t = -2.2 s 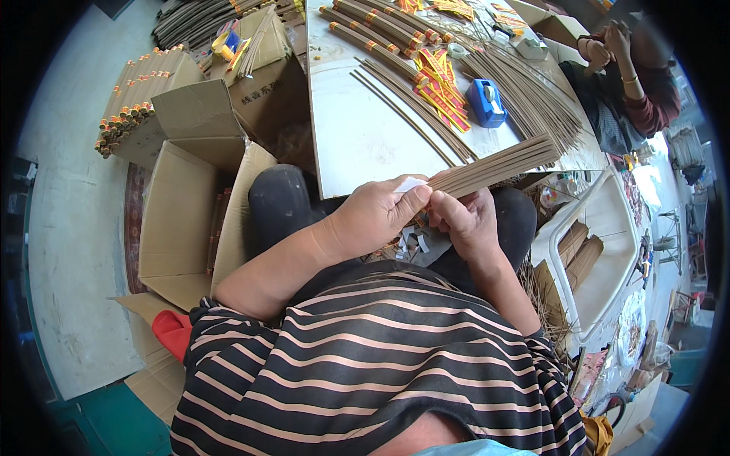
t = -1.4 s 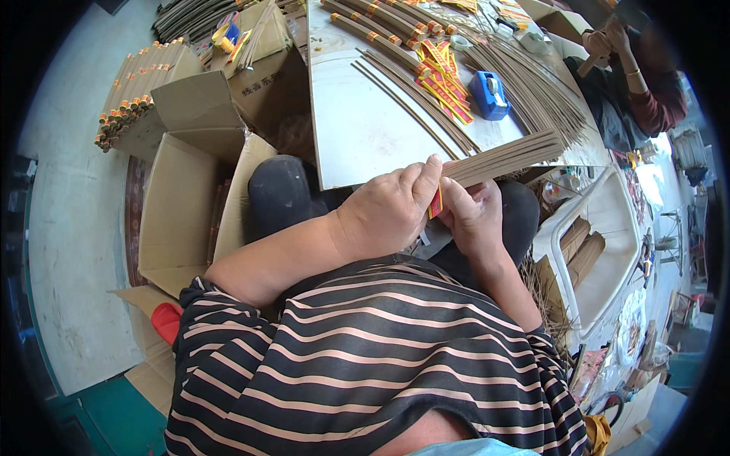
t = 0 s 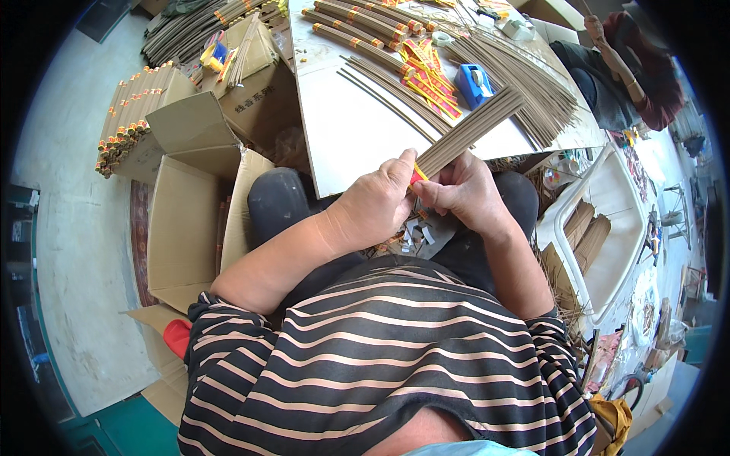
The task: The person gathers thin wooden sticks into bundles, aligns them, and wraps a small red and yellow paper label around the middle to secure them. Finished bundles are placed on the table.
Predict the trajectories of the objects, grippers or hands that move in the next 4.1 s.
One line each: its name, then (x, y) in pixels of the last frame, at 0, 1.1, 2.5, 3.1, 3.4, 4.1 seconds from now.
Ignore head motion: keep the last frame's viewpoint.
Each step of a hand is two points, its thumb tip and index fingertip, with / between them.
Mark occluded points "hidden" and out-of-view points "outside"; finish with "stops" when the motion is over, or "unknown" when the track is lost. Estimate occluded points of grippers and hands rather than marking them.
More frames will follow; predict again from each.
bundle of thin wooden sticks: (413, 177) (415, 175) (393, 80) (438, 80) (437, 82) (423, 89)
red and yellow paper label: (417, 178) (415, 178) (395, 86) (442, 77) (441, 79) (426, 86)
left hand: (409, 196)/(409, 150) (410, 171)/(423, 184) (383, 77)/(403, 91) (434, 68)/(444, 85) (431, 70)/(445, 87) (414, 78)/(433, 94)
right hand: (416, 184)/(424, 165) (465, 86)/(438, 88) (488, 94)/(494, 101) (493, 101)/(494, 102) (491, 107)/(493, 110) (488, 97)/(484, 102)

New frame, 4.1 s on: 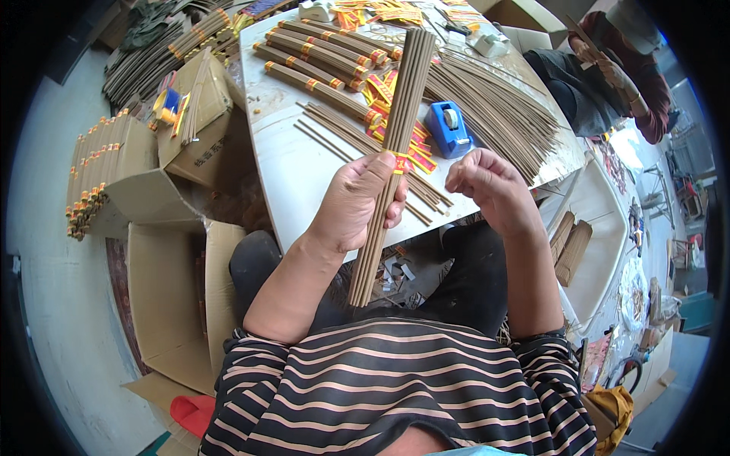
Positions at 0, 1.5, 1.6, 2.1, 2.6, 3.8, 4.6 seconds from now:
bundle of thin wooden sticks: (394, 166) (389, 215) (388, 214) (386, 213) (387, 211) (385, 228) (394, 231)
red and yellow paper label: (397, 163) (392, 211) (392, 210) (389, 210) (391, 208) (386, 225) (397, 231)
left hand: (382, 156)/(406, 170) (406, 228)/(388, 215) (404, 227)/(386, 213) (403, 229)/(386, 213) (400, 225)/(383, 211) (399, 238)/(406, 236) (386, 236)/(408, 244)
right hand: (470, 167)/(465, 171) (408, 231)/(413, 229) (407, 231)/(412, 228) (401, 232)/(407, 229) (396, 225)/(408, 225) (394, 237)/(411, 230) (396, 253)/(416, 238)

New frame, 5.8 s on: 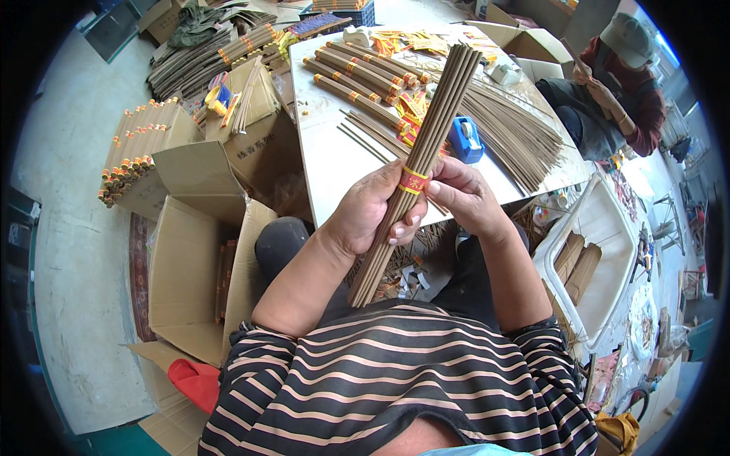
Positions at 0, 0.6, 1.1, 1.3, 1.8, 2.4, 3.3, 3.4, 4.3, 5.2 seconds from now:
bundle of thin wooden sticks: (413, 180) (373, 149) (361, 155) (369, 154) (372, 185) (344, 191) (369, 207) (370, 205) (386, 206) (364, 185)
red and yellow paper label: (413, 181) (378, 144) (367, 168) (377, 172) (350, 169) (331, 168) (365, 193) (368, 194) (385, 197) (353, 158)
left hand: (391, 155)/(429, 173) (362, 134)/(399, 116) (379, 104)/(362, 104) (378, 90)/(363, 87) (331, 53)/(329, 74) (289, 61)/(290, 79) (333, 120)/(364, 138) (336, 122)/(370, 140) (364, 126)/(406, 142) (323, 109)/(353, 123)
right hand: (428, 186)/(420, 184) (419, 158)/(410, 162) (401, 186)/(401, 180) (351, 187)/(363, 167) (347, 186)/(357, 197) (417, 324)/(364, 224) (393, 241)/(371, 116) (391, 226)/(372, 105) (396, 198)/(373, 83) (407, 312)/(358, 209)

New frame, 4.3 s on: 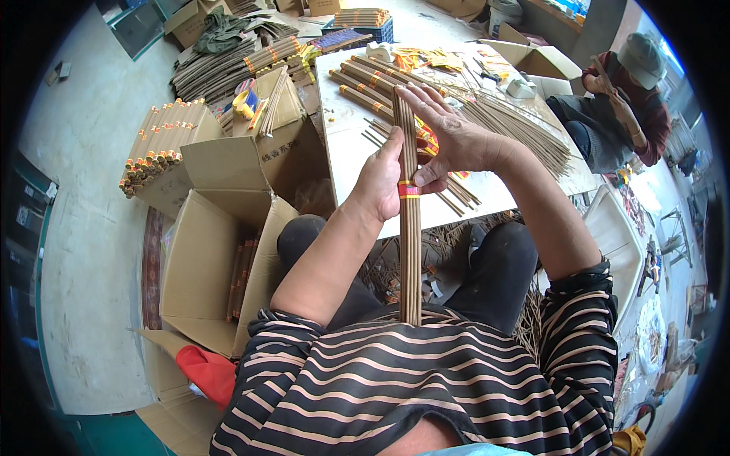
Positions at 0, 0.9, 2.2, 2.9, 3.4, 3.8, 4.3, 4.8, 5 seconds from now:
bundle of thin wooden sticks: (409, 198) (387, 183) (384, 191) (385, 191) (386, 191) (387, 192) (388, 180) (386, 188) (386, 193)
red and yellow paper label: (408, 190) (378, 158) (376, 174) (377, 177) (378, 172) (378, 168) (379, 163) (383, 180) (381, 183)
left hand: (392, 127)/(427, 143) (354, 112)/(380, 126) (379, 137)/(389, 132) (384, 146)/(398, 138) (389, 150)/(398, 144) (394, 156)/(399, 142) (340, 132)/(385, 127) (392, 149)/(387, 139) (390, 148)/(395, 135)
right hand: (418, 191)/(400, 89) (426, 297)/(386, 196) (392, 250)/(396, 248) (392, 252)/(397, 253) (392, 251)/(396, 252) (393, 250)/(397, 250) (400, 248)/(401, 247) (395, 253)/(398, 248) (397, 260)/(399, 256)

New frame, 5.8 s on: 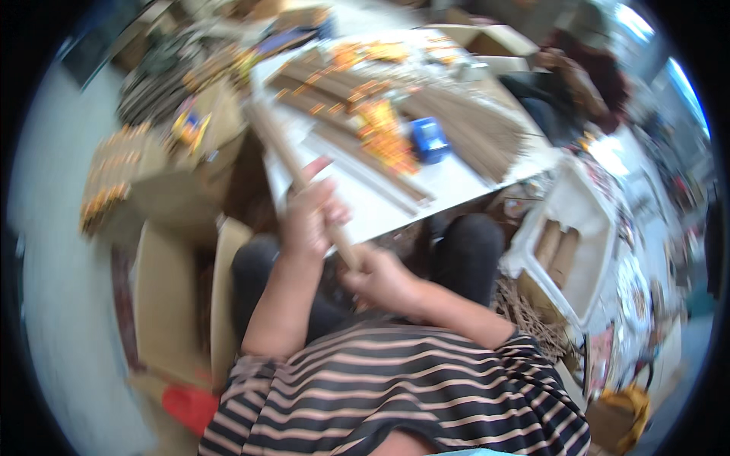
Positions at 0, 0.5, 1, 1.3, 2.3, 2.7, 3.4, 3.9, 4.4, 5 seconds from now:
bundle of thin wooden sticks: (317, 203) (312, 205) (310, 203) (314, 201) (316, 153) (316, 157) (300, 128) (327, 234) (356, 193) (277, 280)
red and yellow paper label: hidden hidden hidden (312, 197) hidden hidden hidden (324, 276) (296, 291) (268, 307)
left hand: (329, 179)/(327, 161) (323, 180)/(320, 161) (326, 180)/(320, 162) (293, 155)/(301, 132) (339, 93)/(329, 69) (335, 102)/(321, 87) (332, 121)/(305, 73) (385, 177)/(374, 157) (397, 162)/(384, 148) (323, 237)/(313, 229)
right hand: (342, 278)/(348, 271) (334, 277)/(339, 271) (337, 274)/(341, 268) (347, 268)/(351, 259) (295, 177)/(298, 156) (297, 174)/(301, 151) (331, 178)/(327, 134) (398, 163)/(389, 142) (341, 232)/(345, 207) (395, 145)/(396, 143)

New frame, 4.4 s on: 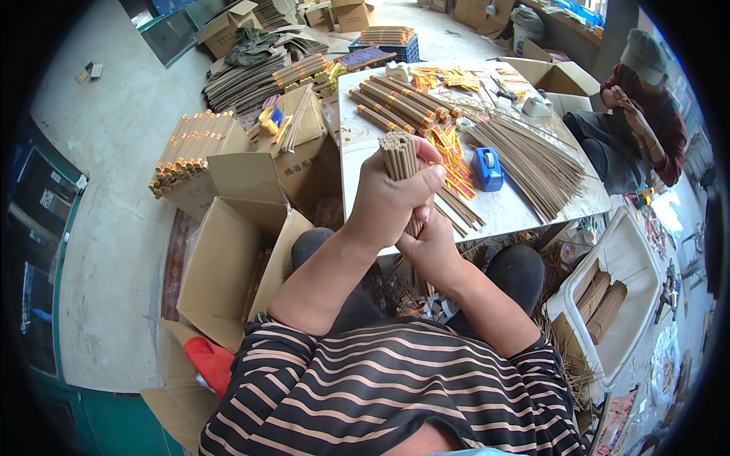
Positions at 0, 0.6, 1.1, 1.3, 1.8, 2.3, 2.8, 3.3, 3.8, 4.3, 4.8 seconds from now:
bundle of thin wooden sticks: (408, 196) (329, 257) (357, 269) (358, 267) (360, 273) (367, 295) (375, 294) (373, 296) (371, 298) (378, 296) (395, 297)
red and yellow paper label: (342, 266) (314, 276) (341, 292) (341, 291) (341, 294) hidden hidden hidden hidden hidden hidden
red and yellow paper label: hidden hidden (457, 167) (458, 166) (458, 163) (400, 244) (412, 249) (413, 250) (412, 253) (416, 255) (420, 251)
left hand: (441, 172)/(434, 161) (375, 230)/(369, 222) (392, 246)/(389, 244) (391, 244)/(388, 244) (395, 247)/(391, 246) (418, 263)/(414, 254) (403, 242)/(420, 257) (399, 236)/(419, 259) (401, 239)/(417, 264) (409, 251)/(412, 248) (422, 262)/(421, 236)
right hand: (391, 229)/(399, 209) (459, 169)/(460, 167) (452, 178)/(458, 179) (455, 174)/(461, 169) (457, 161)/(457, 157) (405, 243)/(409, 255) (415, 251)/(416, 265) (416, 251)/(419, 265) (415, 257)/(422, 266) (421, 259)/(434, 255) (430, 270)/(422, 263)

